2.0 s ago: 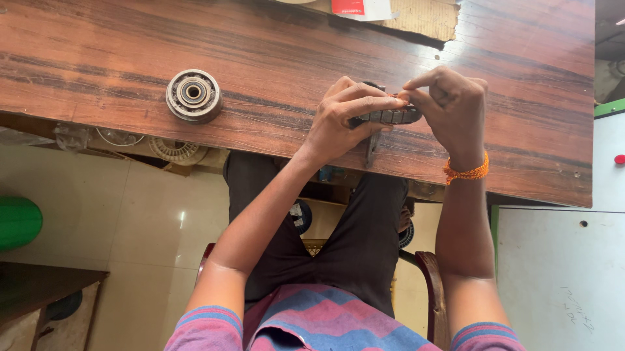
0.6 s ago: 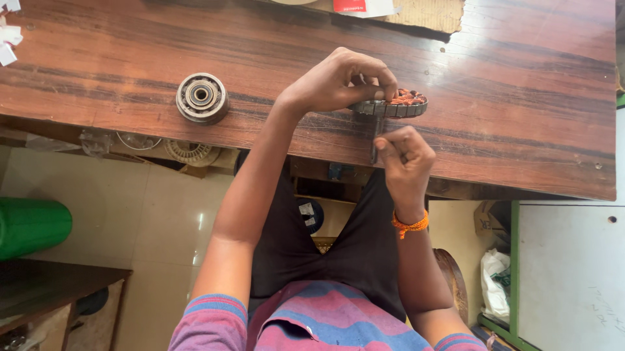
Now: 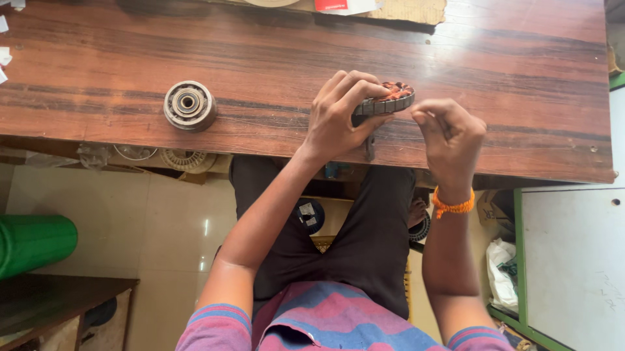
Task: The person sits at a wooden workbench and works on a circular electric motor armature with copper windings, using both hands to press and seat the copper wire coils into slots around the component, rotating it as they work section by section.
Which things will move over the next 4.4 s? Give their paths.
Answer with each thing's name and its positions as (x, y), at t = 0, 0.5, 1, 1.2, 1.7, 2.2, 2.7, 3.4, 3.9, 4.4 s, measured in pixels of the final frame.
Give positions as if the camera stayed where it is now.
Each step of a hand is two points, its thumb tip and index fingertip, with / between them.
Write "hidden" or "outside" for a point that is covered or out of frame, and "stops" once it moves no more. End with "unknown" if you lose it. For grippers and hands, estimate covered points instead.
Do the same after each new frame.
left hand: (393, 116)/(385, 93) (396, 118)/(385, 95) (378, 88)/(382, 85) (346, 74)/(355, 76) (381, 91)/(388, 84) (376, 94)/(383, 89) (405, 116)/(396, 91) (392, 117)/(383, 98) (390, 87)/(379, 75) (369, 95)/(373, 87)
right hand: (415, 110)/(417, 107) (400, 77)/(401, 77) (403, 77)/(416, 80) (387, 105)/(399, 106) (386, 102)/(395, 104) (385, 123)/(389, 131) (413, 111)/(413, 109) (400, 89)/(405, 91) (395, 65)/(401, 65) (372, 119)/(379, 119)

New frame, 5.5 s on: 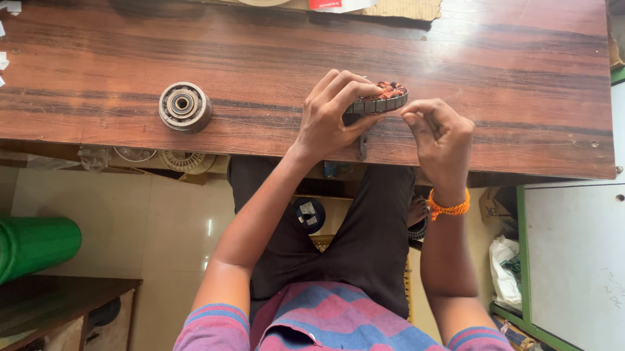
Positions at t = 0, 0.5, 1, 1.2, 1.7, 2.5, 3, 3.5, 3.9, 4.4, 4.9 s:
left hand: (385, 114)/(377, 91) (387, 118)/(377, 93) (385, 83)/(386, 79) (362, 91)/(368, 90) (362, 95)/(373, 89) (390, 114)/(381, 90) (392, 114)/(377, 92) (393, 117)/(375, 94) (388, 84)/(390, 74) (367, 95)/(370, 89) (391, 121)/(388, 89)
right hand: (408, 112)/(408, 112) (391, 80)/(392, 78) (392, 72)/(406, 73) (387, 97)/(396, 98) (366, 123)/(371, 129) (414, 114)/(413, 112) (392, 88)/(393, 88) (389, 62)/(393, 63) (397, 68)/(410, 69) (369, 121)/(374, 127) (399, 117)/(399, 115)

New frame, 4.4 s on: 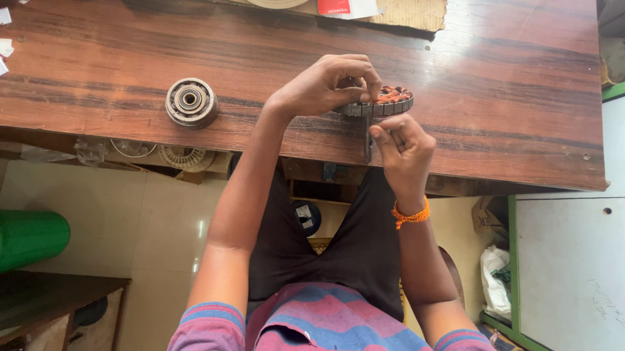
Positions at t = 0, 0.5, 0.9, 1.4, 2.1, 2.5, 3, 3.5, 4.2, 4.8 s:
left hand: (373, 99)/(376, 94) (395, 125)/(394, 94) (392, 123)/(387, 99) (390, 126)/(384, 99) (385, 92)/(387, 87) (374, 98)/(377, 92) (397, 126)/(391, 93) (392, 121)/(387, 99) (398, 125)/(382, 103) (372, 102)/(372, 96)
right hand: (374, 125)/(378, 131) (402, 122)/(402, 121) (408, 103)/(412, 104) (393, 88)/(398, 90) (398, 87)/(408, 88) (375, 126)/(382, 131) (396, 115)/(397, 121) (417, 116)/(419, 114) (391, 78)/(396, 77) (384, 116)/(393, 120)

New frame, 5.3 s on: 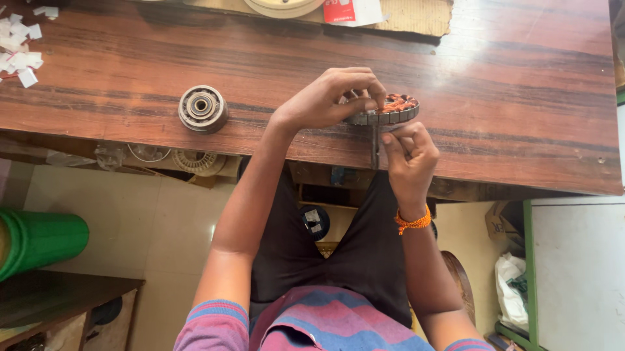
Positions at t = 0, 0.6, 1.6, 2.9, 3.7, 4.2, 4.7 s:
left hand: (379, 112)/(381, 102) (393, 129)/(391, 105) (395, 127)/(385, 109) (401, 114)/(385, 107) (382, 114)/(392, 104) (381, 116)/(389, 110) (404, 142)/(397, 103)
right hand: (384, 133)/(391, 140) (398, 138)/(397, 136) (407, 105)/(409, 103) (399, 83)/(401, 84) (383, 121)/(394, 130) (381, 126)/(393, 136) (403, 132)/(403, 136)

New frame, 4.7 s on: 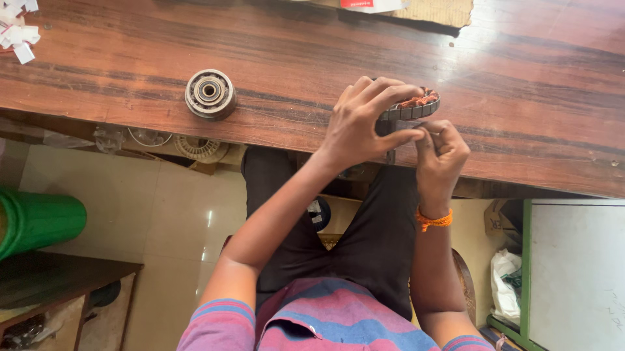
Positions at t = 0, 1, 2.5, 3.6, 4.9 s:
left hand: (419, 138)/(415, 96) (414, 124)/(415, 97) (408, 116)/(408, 87) (405, 127)/(410, 96) (390, 99)/(395, 90)
right hand: (417, 127)/(417, 131) (419, 96)/(424, 96) (420, 125)/(424, 132) (418, 80)/(420, 82) (395, 120)/(405, 122)

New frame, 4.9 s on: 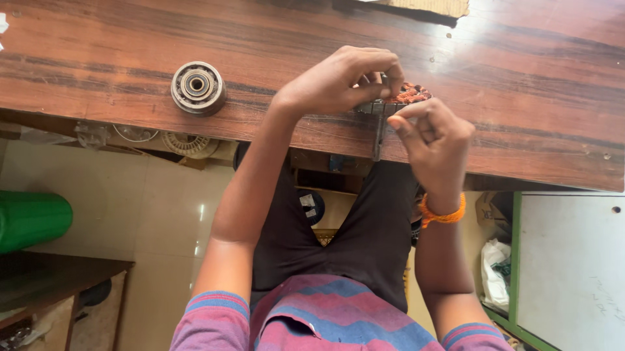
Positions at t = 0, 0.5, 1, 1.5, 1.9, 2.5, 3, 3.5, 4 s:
left hand: (387, 92)/(393, 84) (395, 127)/(401, 88) (399, 121)/(409, 90) (404, 121)/(411, 90) (417, 88)/(404, 73) (393, 96)/(397, 89) (395, 119)/(406, 89) (412, 118)/(414, 94) (411, 119)/(409, 98)
right hand: (393, 115)/(402, 117) (384, 133)/(388, 141) (428, 115)/(429, 116) (421, 87)/(427, 93) (422, 63)/(432, 66) (390, 116)/(397, 119) (388, 134)/(391, 142) (434, 113)/(435, 113) (422, 88)/(429, 89)

